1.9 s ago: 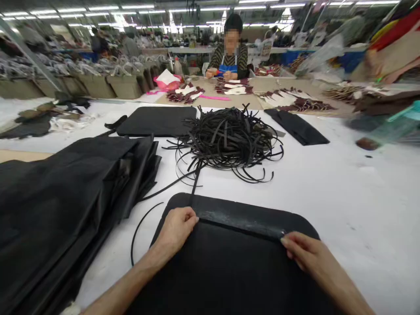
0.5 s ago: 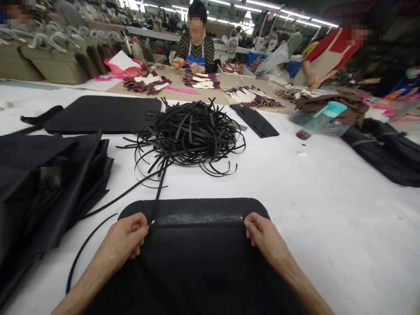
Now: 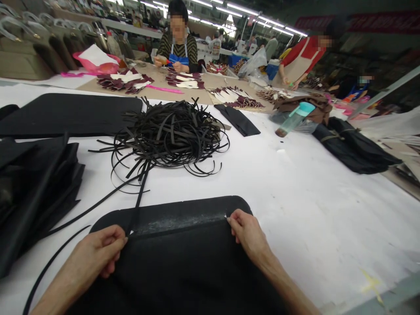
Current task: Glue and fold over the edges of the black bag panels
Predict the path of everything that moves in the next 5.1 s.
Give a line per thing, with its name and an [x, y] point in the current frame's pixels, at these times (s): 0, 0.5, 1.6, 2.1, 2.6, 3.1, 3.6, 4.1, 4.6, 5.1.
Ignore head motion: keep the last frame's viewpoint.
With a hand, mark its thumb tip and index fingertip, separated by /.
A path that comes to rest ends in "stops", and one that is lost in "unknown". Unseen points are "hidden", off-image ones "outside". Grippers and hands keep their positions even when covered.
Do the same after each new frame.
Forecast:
thin black strip: [46, 266] [46, 266] [46, 266] [46, 266] [46, 266] [46, 266] [11, 312] [161, 295] [184, 237] [184, 219]
left hand: [131, 238]/[122, 247] [125, 241]/[123, 245] [122, 242]/[119, 245] [142, 261]/[157, 242] [179, 274]/[188, 240] [123, 274]/[138, 252] outside/[32, 304] [151, 309]/[160, 300] [144, 245]/[147, 252] [125, 227]/[128, 232]
right hand: [231, 218]/[232, 228] [228, 219]/[232, 229] [228, 218]/[232, 228] [228, 233]/[216, 221] [202, 245]/[188, 230] [230, 239]/[220, 227] [201, 267]/[194, 253] [164, 309]/[172, 310] [211, 231]/[217, 240] [222, 210]/[226, 219]

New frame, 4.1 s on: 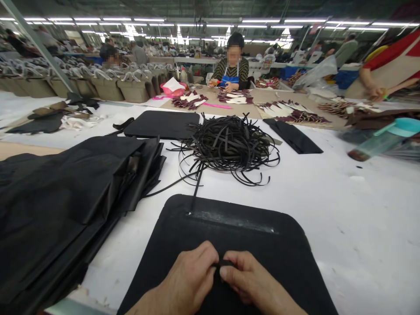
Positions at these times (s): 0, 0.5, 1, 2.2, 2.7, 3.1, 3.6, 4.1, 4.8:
thin black strip: [219, 264] [234, 231] [232, 218] [232, 217] [232, 218] [232, 217] [233, 217] [228, 216] [228, 216]
left hand: [211, 271]/[218, 268] [204, 223]/[206, 230] [189, 207]/[190, 211] [186, 208]/[186, 211] [184, 216]/[196, 213] [179, 222]/[195, 214] [181, 220]/[197, 211] [210, 230]/[226, 220] [179, 224]/[193, 212]
right hand: [222, 275]/[227, 280] [260, 236]/[266, 247] [271, 223]/[274, 233] [272, 220]/[278, 232] [277, 224]/[278, 232] [278, 225]/[279, 232] [279, 224]/[285, 231] [246, 228]/[235, 218] [276, 238]/[259, 225]

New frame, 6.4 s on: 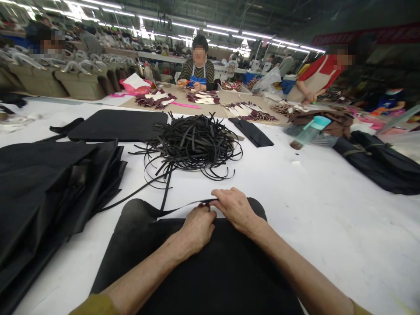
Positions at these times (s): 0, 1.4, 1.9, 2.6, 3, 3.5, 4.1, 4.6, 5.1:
black rounded bag panel with slit: [196, 258] [199, 263] stops
left hand: [213, 226]/[217, 222] [212, 232]/[216, 234] [170, 227]/[178, 223] [186, 225]/[195, 222] [186, 223]/[197, 220] [190, 226]/[194, 231] [193, 235]/[197, 236] [193, 240]/[202, 230] [192, 240]/[206, 229]
right hand: [214, 202]/[214, 200] [240, 232]/[231, 227] [242, 229]/[238, 234] [208, 229]/[203, 231] [207, 227]/[202, 230] [206, 227]/[203, 231] [204, 234]/[202, 234] [215, 238]/[212, 235] [244, 238]/[238, 234]

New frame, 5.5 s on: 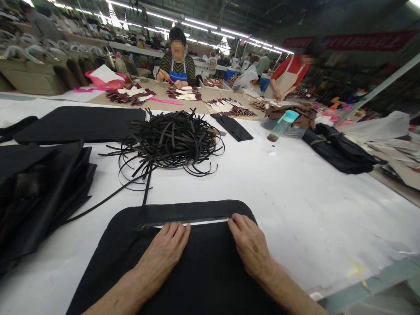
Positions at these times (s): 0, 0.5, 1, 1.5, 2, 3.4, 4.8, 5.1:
left hand: [174, 241]/[189, 227] [158, 243]/[164, 239] [134, 244]/[146, 239] [136, 232]/[150, 232] [135, 223]/[148, 223] [145, 219]/[147, 225] [126, 234]/[146, 224] [157, 240]/[173, 227]
right hand: [236, 227]/[227, 223] [218, 235]/[205, 227] [218, 236]/[205, 227] [187, 228]/[184, 233] [163, 228]/[159, 229] [181, 217]/[181, 222] [187, 213]/[182, 217] [186, 213]/[182, 216]

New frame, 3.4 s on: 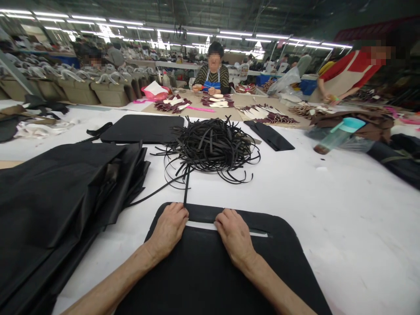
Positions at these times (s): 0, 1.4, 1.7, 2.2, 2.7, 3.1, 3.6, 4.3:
left hand: [187, 216]/[188, 222] [171, 225]/[186, 221] [197, 238]/[211, 229] [196, 237]/[212, 226] [209, 237]/[227, 225] [221, 237]/[231, 226] [232, 236]/[248, 227] [238, 233]/[262, 228]
right hand: [218, 221]/[218, 226] [223, 219]/[218, 221] [222, 218]/[218, 220] [243, 225]/[241, 228] [247, 227]/[248, 227] [251, 225]/[258, 226] [271, 230]/[270, 231] [262, 228]/[268, 229]

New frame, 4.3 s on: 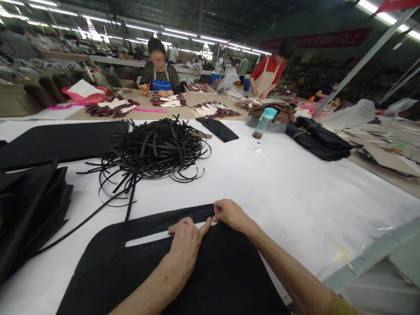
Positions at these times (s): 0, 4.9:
left hand: [188, 232]/[211, 218] outside

